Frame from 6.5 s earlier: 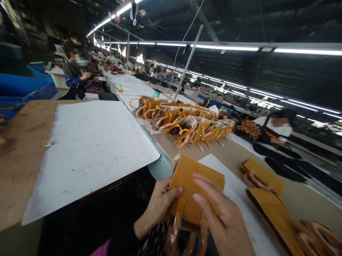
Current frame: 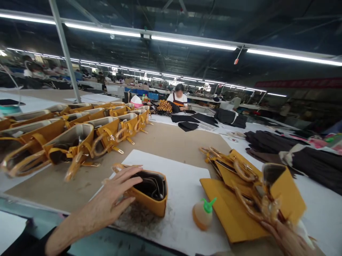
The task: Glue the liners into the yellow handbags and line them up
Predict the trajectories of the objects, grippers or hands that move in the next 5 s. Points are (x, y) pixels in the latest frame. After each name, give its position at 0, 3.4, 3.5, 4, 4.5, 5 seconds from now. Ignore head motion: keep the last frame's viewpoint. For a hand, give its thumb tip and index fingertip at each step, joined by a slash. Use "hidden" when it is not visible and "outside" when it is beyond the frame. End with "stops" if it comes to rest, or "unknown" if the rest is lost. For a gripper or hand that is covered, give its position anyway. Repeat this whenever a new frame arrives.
glue bottle with green nozzle: (203, 215) (201, 209) (201, 208) (198, 211) (193, 216) (202, 226)

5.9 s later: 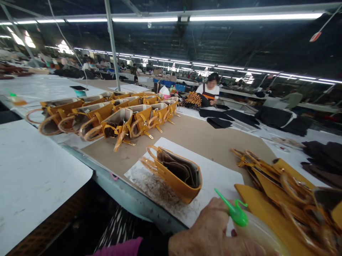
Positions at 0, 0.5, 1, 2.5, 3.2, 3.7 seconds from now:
glue bottle with green nozzle: (256, 235) (249, 191) (207, 143) (202, 142) stops
left hand: outside/(253, 218) (163, 163)/(164, 162) (180, 162)/(175, 163) (143, 145)/(140, 149) (158, 149)/(159, 152) (173, 157)/(166, 145)

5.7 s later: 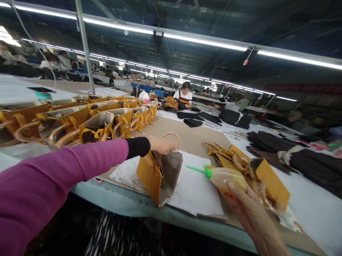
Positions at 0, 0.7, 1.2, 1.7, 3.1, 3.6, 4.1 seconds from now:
yellow handbag with grey liner: (159, 174) (162, 175) (163, 168) (163, 169) (154, 169) stops
glue bottle with green nozzle: (227, 179) (219, 170) (219, 158) (214, 151) (202, 153) (200, 155) (200, 157)
right hand: (229, 182)/(228, 175) (222, 170)/(221, 167) (219, 159)/(221, 154) (213, 151)/(216, 149) (200, 154)/(205, 150) (199, 158)/(204, 152) (199, 160)/(205, 154)

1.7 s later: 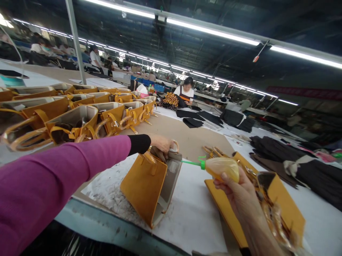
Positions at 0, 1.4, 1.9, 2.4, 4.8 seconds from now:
yellow handbag with grey liner: (151, 186) (140, 183) (140, 184) (139, 184) hidden
glue bottle with green nozzle: (222, 170) (203, 169) (201, 173) (201, 175) (177, 190)
left hand: (166, 160)/(165, 157) (159, 162)/(159, 157) (163, 164)/(162, 156) (158, 165)/(158, 158) unknown
right hand: (221, 172)/(223, 166) (201, 172)/(208, 165) (199, 177)/(207, 168) (199, 180)/(207, 170) (178, 193)/(182, 186)

